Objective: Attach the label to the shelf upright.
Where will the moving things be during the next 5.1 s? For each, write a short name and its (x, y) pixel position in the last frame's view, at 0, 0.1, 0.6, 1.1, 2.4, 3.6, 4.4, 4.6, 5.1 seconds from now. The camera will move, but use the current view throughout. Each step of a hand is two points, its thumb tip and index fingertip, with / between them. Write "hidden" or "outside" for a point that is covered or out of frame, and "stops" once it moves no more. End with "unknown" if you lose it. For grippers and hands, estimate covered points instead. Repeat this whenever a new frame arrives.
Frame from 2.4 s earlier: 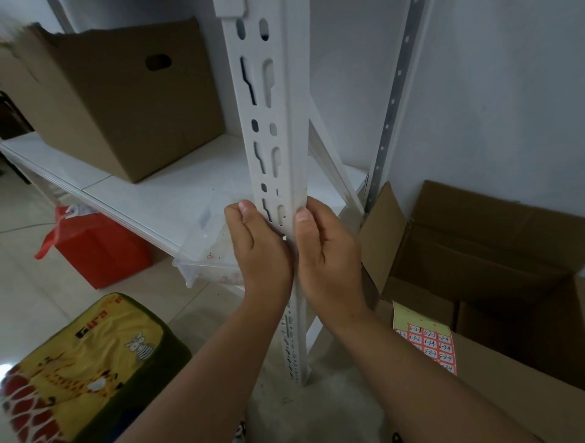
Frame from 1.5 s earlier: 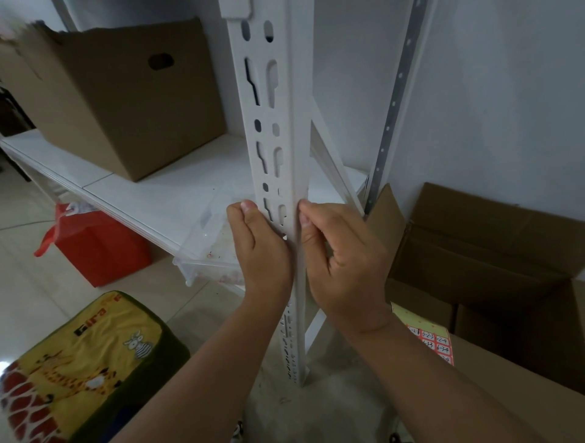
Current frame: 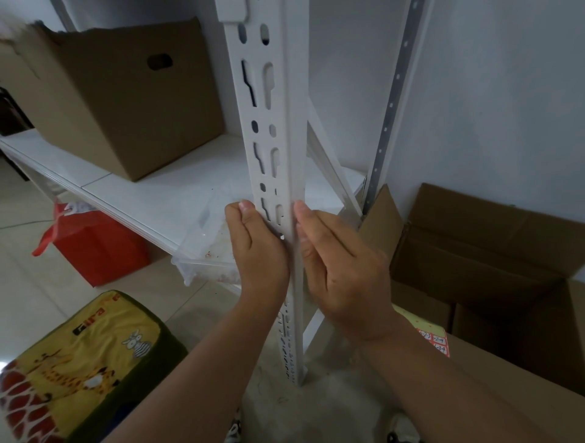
left hand: (242, 204)/(263, 216) (240, 204)/(262, 216) (241, 205)/(262, 216) (241, 205)/(264, 215) (241, 195)/(263, 217) (296, 210)/(246, 166) (294, 209)/(245, 164) (294, 206)/(245, 160) (294, 208)/(245, 165)
right hand: (300, 228)/(304, 200) (300, 226)/(304, 200) (298, 233)/(302, 203) (317, 202)/(312, 179) (314, 217)/(306, 200) (322, 208)/(272, 235) (322, 211)/(267, 232) stops

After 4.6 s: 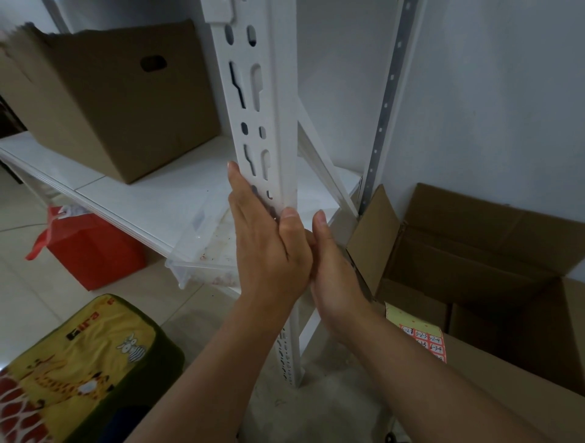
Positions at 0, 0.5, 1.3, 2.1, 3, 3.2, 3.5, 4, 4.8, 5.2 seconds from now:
left hand: (287, 208)/(238, 163) (288, 210)/(238, 167) (286, 213)/(235, 167) (286, 211)/(233, 166) (289, 206)/(227, 161) (300, 205)/(227, 161) (296, 194)/(230, 159) (295, 196)/(229, 160) (297, 200)/(225, 163) (299, 202)/(225, 164)
right hand: (314, 213)/(260, 236) (314, 211)/(260, 236) (314, 212)/(260, 231) (311, 214)/(259, 235) (312, 214)/(263, 235) (312, 215)/(263, 241) (324, 210)/(263, 228) (331, 217)/(277, 237) (330, 215)/(278, 229) (330, 215)/(274, 230)

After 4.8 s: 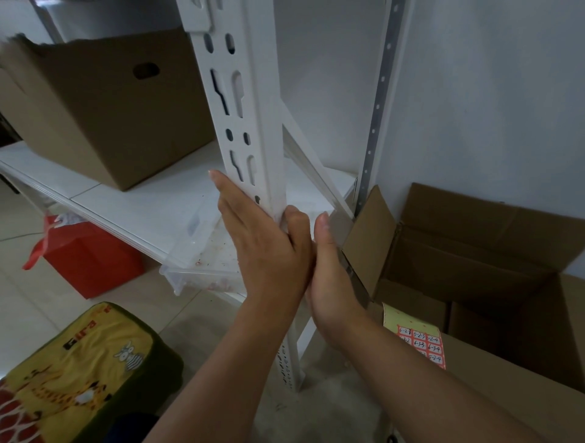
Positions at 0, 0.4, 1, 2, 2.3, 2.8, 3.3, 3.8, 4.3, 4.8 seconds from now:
right hand: (318, 219)/(267, 234) (318, 219)/(263, 235) (314, 220)/(265, 234) (315, 220)/(265, 237) (318, 220)/(265, 242) (314, 221)/(262, 243) (317, 219)/(265, 243) (317, 223)/(269, 239) (314, 220)/(265, 238) (314, 221)/(263, 248)

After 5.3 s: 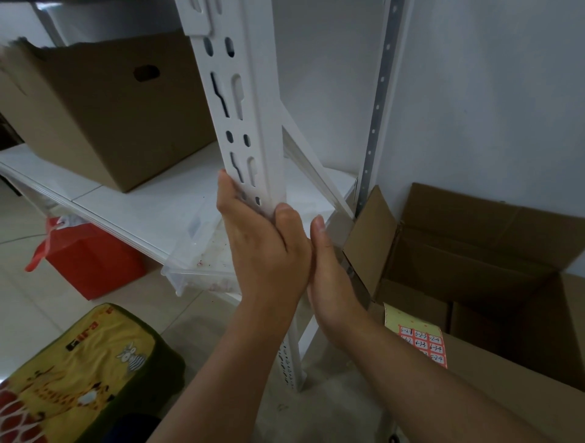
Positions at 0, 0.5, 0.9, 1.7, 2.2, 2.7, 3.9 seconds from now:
left hand: (280, 198)/(231, 166) (276, 218)/(225, 178) (279, 215)/(219, 172) (276, 201)/(241, 176) (278, 215)/(228, 173) (280, 226)/(230, 180) (280, 220)/(237, 177)
right hand: (312, 222)/(262, 248) (312, 221)/(253, 245) stops

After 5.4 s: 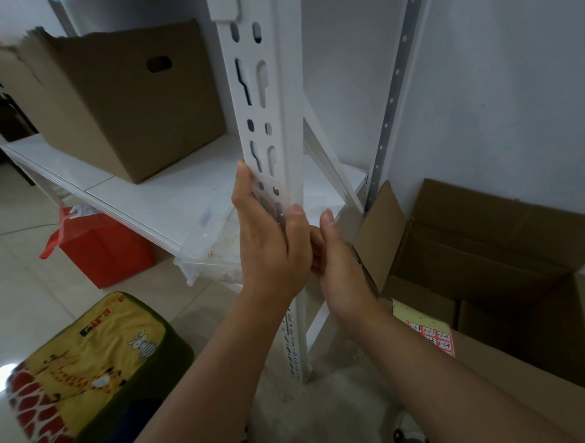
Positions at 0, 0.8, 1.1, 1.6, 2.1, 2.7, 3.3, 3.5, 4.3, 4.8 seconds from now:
left hand: (293, 206)/(252, 166) (299, 212)/(242, 166) (297, 200)/(242, 158) (294, 208)/(240, 165) (295, 197)/(248, 156) (293, 204)/(245, 160) (297, 205)/(245, 154) (291, 208)/(256, 165) (294, 208)/(248, 157) (296, 210)/(242, 156)
right hand: (326, 213)/(270, 235) (323, 214)/(269, 230) (320, 214)/(268, 232) (319, 213)/(270, 230) (319, 216)/(271, 240) (320, 215)/(269, 231) (315, 214)/(274, 236) (320, 215)/(270, 226) (316, 218)/(269, 224) (313, 217)/(271, 225)

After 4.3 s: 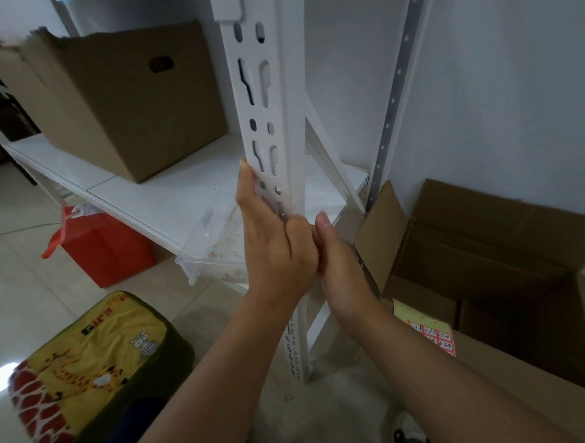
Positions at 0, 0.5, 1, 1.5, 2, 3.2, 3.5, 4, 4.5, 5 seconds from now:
small white label: hidden hidden hidden hidden hidden hidden (324, 219) (345, 242) (331, 231) hidden
left hand: (296, 207)/(250, 156) (298, 209)/(245, 155) (296, 213)/(245, 163) (298, 207)/(248, 163) (296, 212)/(247, 168) (306, 211)/(239, 168) (313, 216)/(306, 211) (333, 238)/(345, 230) (326, 231)/(343, 249) (227, 223)/(226, 240)
right hand: (318, 217)/(271, 223) (315, 216)/(273, 224) (319, 220)/(275, 223) (313, 217)/(275, 226) (313, 217)/(276, 227) (320, 213)/(278, 239) (333, 225)/(313, 218) (347, 249)/(333, 264) (354, 249)/(339, 277) (341, 245)/(320, 268)

